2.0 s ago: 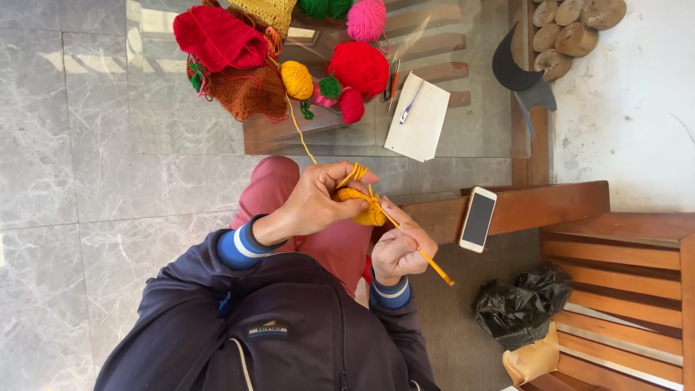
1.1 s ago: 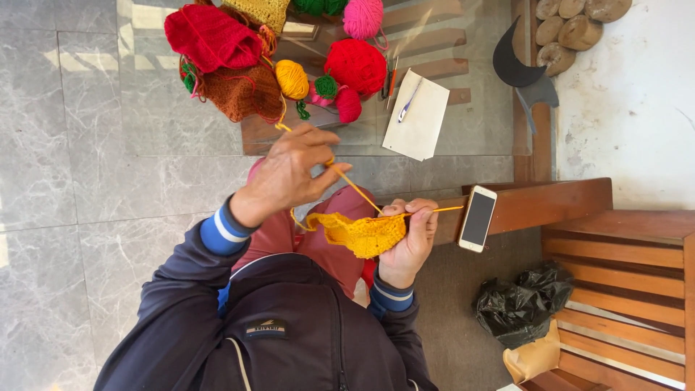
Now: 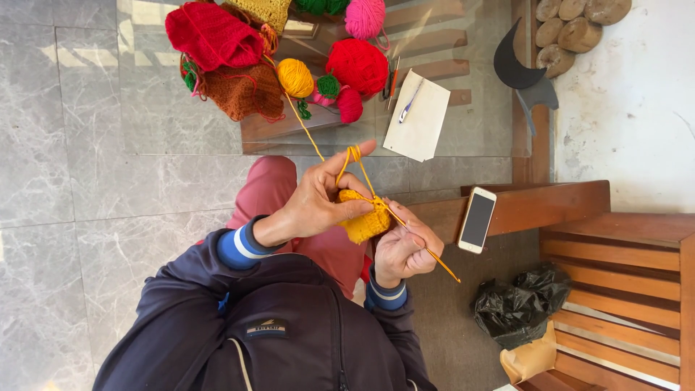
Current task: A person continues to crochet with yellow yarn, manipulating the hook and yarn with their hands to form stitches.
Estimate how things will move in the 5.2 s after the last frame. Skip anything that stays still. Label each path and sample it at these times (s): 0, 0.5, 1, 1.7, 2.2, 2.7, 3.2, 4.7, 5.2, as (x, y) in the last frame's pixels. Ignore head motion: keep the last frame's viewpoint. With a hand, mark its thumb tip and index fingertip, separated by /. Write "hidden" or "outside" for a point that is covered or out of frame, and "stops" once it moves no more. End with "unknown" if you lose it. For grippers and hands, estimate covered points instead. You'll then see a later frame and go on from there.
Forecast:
gold crochet hook: (417, 240) (412, 229) (411, 235) (407, 247) (411, 253) (408, 248) (411, 248) (408, 217) (429, 211)
yellow crochet piece: (365, 218) (364, 229) (363, 220) (351, 232) (333, 240) (358, 226) (354, 232) (372, 217) (363, 237)
left hand: (371, 211)/(373, 146) (378, 218)/(380, 162) (372, 208)/(373, 152) (369, 223)/(383, 168) (360, 225)/(385, 179) (368, 218)/(380, 166) (371, 222)/(384, 163) (383, 221)/(391, 185) (340, 206)/(366, 177)
right hand: (425, 244)/(412, 232) (418, 232)/(404, 224) (416, 240)/(404, 223) (405, 252)/(400, 235) (413, 261)/(402, 242) (406, 254)/(403, 236) (414, 255)/(404, 238) (415, 213)/(403, 214) (443, 208)/(427, 211)

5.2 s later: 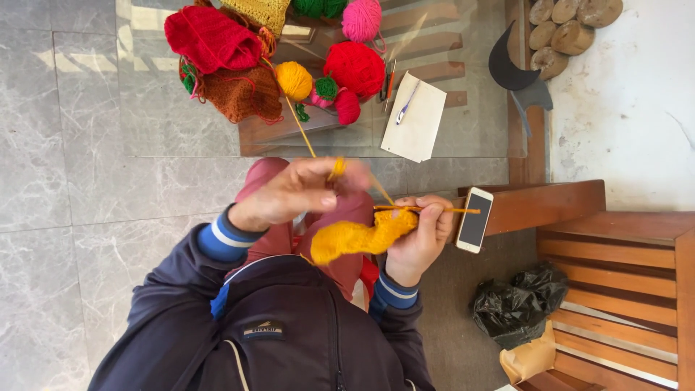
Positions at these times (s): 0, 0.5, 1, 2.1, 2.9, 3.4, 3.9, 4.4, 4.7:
gold crochet hook: (427, 210) (413, 212) (417, 205) (399, 218) (432, 226) (392, 223) (412, 228) (413, 221) (409, 212)
yellow crochet piece: (362, 236) (376, 200) (351, 212) (372, 214) (355, 254) (365, 208) (357, 216) (353, 226) (367, 221)
left hand: (340, 205)/(365, 176) (375, 210)/(372, 151) (359, 201)/(364, 153) (373, 215)/(373, 189) (351, 187)/(336, 191) (378, 211)/(362, 143) (366, 210)/(362, 147) (367, 212)/(371, 163) (359, 202)/(359, 190)
right hand: (441, 206)/(425, 209) (425, 219)/(414, 206) (429, 208)/(409, 203) (407, 220)/(395, 213) (442, 227)/(419, 232) (387, 218)/(389, 208) (419, 231)/(403, 222) (426, 228)/(410, 221) (429, 215)/(413, 215)

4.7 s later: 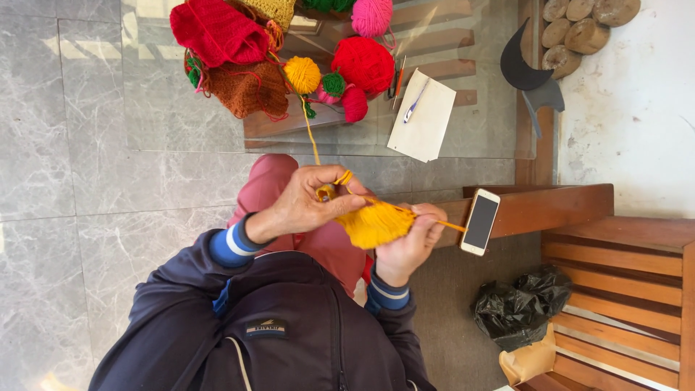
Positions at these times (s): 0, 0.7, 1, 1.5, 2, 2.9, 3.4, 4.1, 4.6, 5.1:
gold crochet hook: (416, 215) (424, 227) (424, 232) (420, 235) (423, 237) (406, 219) (420, 237) (428, 235) (414, 219) (412, 207)
yellow crochet piece: (374, 224) (363, 249) (375, 234) (373, 230) (368, 235) (369, 228) (367, 219) (318, 241) (377, 214) (361, 217)
left hand: (367, 205)/(367, 193) (356, 183)/(346, 187) (371, 236)/(352, 117) (361, 223)/(368, 124) (335, 185)/(308, 201) (383, 229)/(368, 139) (375, 214)/(372, 147) (358, 233)/(392, 181) (374, 209)/(382, 161) (365, 210)/(378, 173)
right hand: (436, 220)/(419, 219) (440, 227)/(417, 228) (435, 234)/(416, 232) (430, 237)/(413, 232) (439, 239)/(416, 234) (420, 227)/(403, 217) (430, 245)/(416, 232) (449, 244)/(425, 235) (422, 219)/(408, 215) (430, 213)/(415, 207)

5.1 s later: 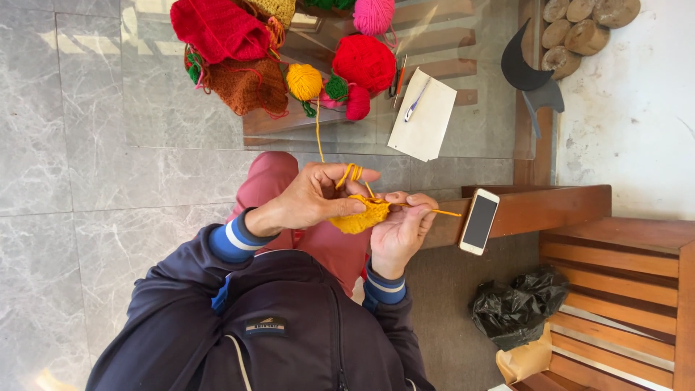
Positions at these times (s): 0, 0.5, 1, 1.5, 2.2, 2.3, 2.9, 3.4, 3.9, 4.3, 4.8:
gold crochet hook: (412, 206) (421, 209) (412, 231) (408, 233) (403, 231) (409, 238) (401, 210) (410, 224) (419, 240) (401, 220) (397, 220)
left hand: (365, 209)/(378, 172) (361, 204)/(372, 193) (360, 200)/(370, 180) (370, 194)/(374, 175) (367, 190)/(369, 170) (364, 189)/(369, 177) (380, 202)/(378, 150) (376, 213)/(361, 132) (370, 209)/(375, 141) (379, 222)/(382, 154) (375, 203)/(364, 134)
right hand: (430, 212)/(415, 205) (437, 213)/(419, 208) (413, 230)/(401, 222) (409, 234)/(403, 220) (405, 239)/(401, 224) (410, 241)/(404, 229) (407, 217)/(399, 210) (418, 232)/(403, 218) (425, 244)/(414, 234) (409, 224)/(398, 218) (393, 225)/(395, 207)

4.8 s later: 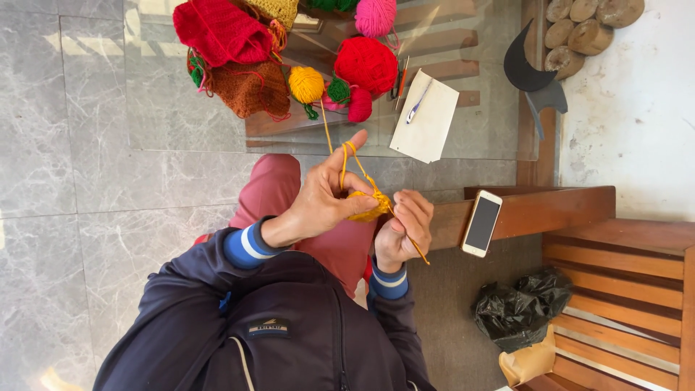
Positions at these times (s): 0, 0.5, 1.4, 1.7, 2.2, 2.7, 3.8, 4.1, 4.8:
gold crochet hook: (399, 222) (413, 240) (411, 247) (418, 253) (419, 253) (416, 208) (418, 210) (426, 214) (419, 235)
yellow crochet piece: (369, 207) (360, 213) (355, 229) (343, 235) (318, 244) (377, 224) (367, 219) (363, 217) (354, 223)
left hand: (376, 204)/(365, 136) (372, 209)/(376, 148) (369, 217)/(380, 170) (356, 216)/(387, 184) (346, 232)/(389, 204) (374, 215)/(384, 197) (374, 213)/(376, 151) (368, 208)/(376, 154) (367, 201)/(373, 167)
right hand: (394, 227)/(396, 209) (414, 242)/(409, 229) (410, 254)/(406, 238) (425, 261)/(413, 244) (425, 259)/(412, 245) (432, 209)/(417, 211) (437, 217)/(423, 209) (440, 217)/(424, 212) (417, 231)/(406, 223)

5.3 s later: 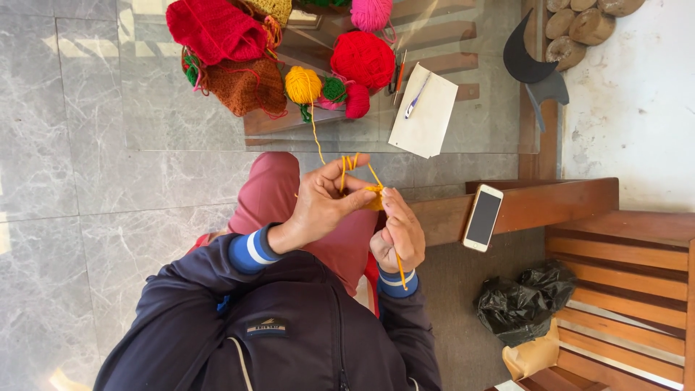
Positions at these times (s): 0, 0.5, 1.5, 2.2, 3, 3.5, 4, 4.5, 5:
gold crochet hook: (394, 241) (402, 245) (413, 208) (397, 220) (416, 238) (421, 242) (415, 250) (410, 220) (407, 220)
yellow crochet piece: (372, 199) (365, 216) (365, 215) (368, 220) (359, 216) (357, 227) (358, 222) (374, 217) (369, 219)
left hand: (374, 195)/(370, 158) (372, 201)/(374, 169) (353, 184)/(340, 200) (384, 212)/(381, 159) (371, 202)/(374, 160) (372, 205)/(377, 165) (370, 199)/(374, 165) (378, 203)/(376, 159) (370, 204)/(372, 153)
right hand: (383, 235)/(390, 223) (396, 251)/(400, 234) (427, 208)/(412, 208) (387, 216)/(390, 210) (421, 243)/(410, 232) (431, 251)/(416, 239) (418, 259)/(409, 244) (420, 228)/(404, 215) (419, 227)/(402, 216)

